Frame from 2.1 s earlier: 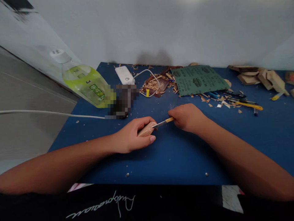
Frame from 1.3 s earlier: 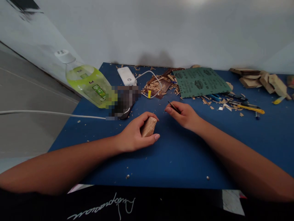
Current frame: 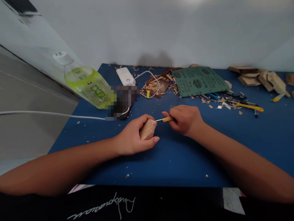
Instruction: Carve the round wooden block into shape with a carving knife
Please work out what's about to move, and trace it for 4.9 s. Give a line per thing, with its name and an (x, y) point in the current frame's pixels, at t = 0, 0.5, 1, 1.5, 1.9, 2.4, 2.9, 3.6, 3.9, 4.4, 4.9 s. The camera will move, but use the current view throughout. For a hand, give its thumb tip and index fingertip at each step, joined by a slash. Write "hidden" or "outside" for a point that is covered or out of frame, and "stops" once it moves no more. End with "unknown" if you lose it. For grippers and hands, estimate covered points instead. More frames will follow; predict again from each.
round wooden block: (148, 130) (149, 135) (149, 135) (148, 131) (147, 131) (145, 126) (145, 124) (144, 123) (145, 123) stops
yellow-handled carving knife: (169, 118) (167, 122) (168, 127) (167, 123) (171, 109) (161, 117) (159, 122) (164, 110) (165, 102) (163, 104) (163, 104)
left hand: (159, 140)/(155, 125) (160, 147)/(156, 133) (161, 145)/(157, 133) (158, 141)/(154, 136) (158, 146)/(156, 135) (157, 134)/(152, 122) (157, 133)/(150, 119) (156, 131)/(151, 120) (156, 131)/(153, 120) stops
right hand: (164, 116)/(172, 120) (163, 118)/(170, 122) (162, 122)/(170, 126) (163, 116)/(169, 120) (169, 106)/(173, 112) (159, 123)/(161, 123) (157, 126)/(164, 129) (163, 114)/(161, 114) (165, 108)/(160, 104) (164, 110)/(160, 108) (164, 110)/(160, 109)

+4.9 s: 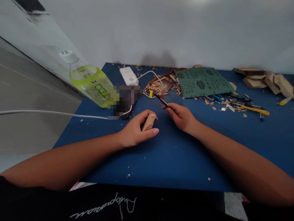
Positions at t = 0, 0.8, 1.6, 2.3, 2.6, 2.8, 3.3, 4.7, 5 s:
yellow-handled carving knife: (165, 104) (164, 114) (162, 120) (162, 114) (162, 116) (160, 125) (161, 121) (166, 115) (165, 121)
left hand: (160, 131)/(156, 121) (159, 131)/(156, 121) (160, 130)/(154, 118) (160, 131)/(151, 115) (160, 134)/(153, 118) (160, 137)/(156, 121) (159, 130)/(156, 126) (159, 132)/(152, 119) (159, 133)/(153, 118)
right hand: (167, 110)/(162, 110) (165, 119)/(163, 118) (161, 124)/(167, 128) (161, 117)/(169, 125) (162, 120)/(170, 127) (160, 130)/(170, 136) (160, 125)/(169, 130) (165, 118)/(173, 122) (165, 123)/(177, 131)

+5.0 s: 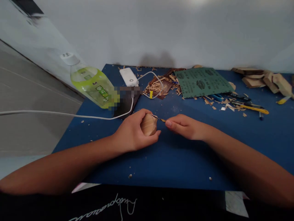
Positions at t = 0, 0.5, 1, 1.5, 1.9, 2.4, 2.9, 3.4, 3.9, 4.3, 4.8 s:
round wooden block: (148, 125) (149, 125) (148, 126) (148, 125) (148, 122) (148, 125) (147, 123) (148, 122) (144, 120) (148, 124) (151, 122)
yellow-handled carving knife: (165, 122) (162, 126) (161, 126) (161, 124) (164, 118) (161, 125) (160, 123) (162, 121) (173, 103) (172, 105) (174, 106)
left hand: (160, 133)/(153, 118) (158, 132)/(153, 118) (157, 133)/(152, 118) (157, 132)/(151, 117) (157, 130)/(150, 116) (157, 131)/(151, 117) (156, 129)/(150, 116) (156, 130)/(151, 116) (156, 127)/(148, 113) (158, 131)/(150, 115) (159, 130)/(153, 114)
right hand: (166, 123)/(177, 130) (162, 130)/(174, 138) (161, 130)/(171, 137) (160, 128)/(170, 133) (162, 122)/(171, 127) (161, 129)/(170, 137) (160, 126)/(169, 133) (160, 124)/(168, 129) (171, 106)/(180, 115) (168, 108)/(176, 116) (168, 108)/(173, 115)

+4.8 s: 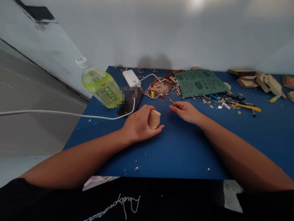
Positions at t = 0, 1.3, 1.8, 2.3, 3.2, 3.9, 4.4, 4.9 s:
round wooden block: (154, 120) (139, 105) (135, 97) (132, 89) (151, 99) (162, 124) (168, 145) (167, 143)
yellow-handled carving knife: (175, 105) (180, 97) (204, 75) (205, 76) (193, 93) (184, 98) stops
left hand: (162, 127)/(156, 112) (148, 105)/(151, 101) unknown
right hand: (169, 107)/(174, 113) (175, 97)/(174, 105) (198, 77)/(193, 92) (200, 70)/(191, 88) (188, 92)/(180, 103) (175, 101)/(176, 108) stops

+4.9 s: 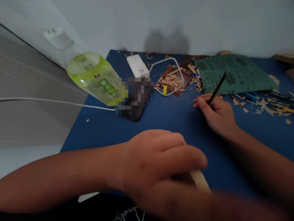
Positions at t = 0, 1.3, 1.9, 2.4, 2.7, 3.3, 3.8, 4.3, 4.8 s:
round wooden block: (195, 182) (174, 133) (170, 118) (169, 119) (169, 116) (167, 112) (169, 117) (173, 122) (168, 115)
yellow-handled carving knife: (213, 96) (209, 111) (187, 116) (188, 120) (187, 120) (193, 105) (190, 118) (186, 124) (188, 119)
left hand: (194, 201)/(208, 166) (187, 154)/(186, 119) (184, 136)/(179, 108) (184, 135)/(177, 110) (182, 131)/(174, 107) (181, 125)/(172, 105) (179, 132)/(176, 110) (185, 140)/(182, 118) (181, 130)/(175, 108)
right hand: (200, 100)/(196, 107) (196, 108)/(197, 117) (189, 121)/(186, 127) (187, 124)/(193, 129) (186, 124)/(192, 128) (193, 110)/(197, 117) (189, 123)/(187, 132) (185, 129)/(188, 137) (188, 123)/(194, 131)

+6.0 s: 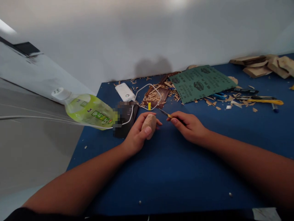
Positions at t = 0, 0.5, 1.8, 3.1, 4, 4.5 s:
round wooden block: (149, 126) (150, 123) (153, 131) (154, 127) (152, 127) (146, 124)
yellow-handled carving knife: (171, 117) (171, 117) (164, 131) (164, 124) (165, 124) (184, 102)
left hand: (151, 129)/(155, 116) (158, 125)/(158, 117) (163, 135)/(168, 127) (162, 127)/(163, 125) (162, 127)/(163, 128) (152, 124)/(156, 117)
right hand: (171, 121)/(168, 121) (171, 121)/(168, 120) (162, 134)/(171, 144) (164, 126)/(165, 136) (164, 127)/(167, 138) (182, 102)/(185, 117)

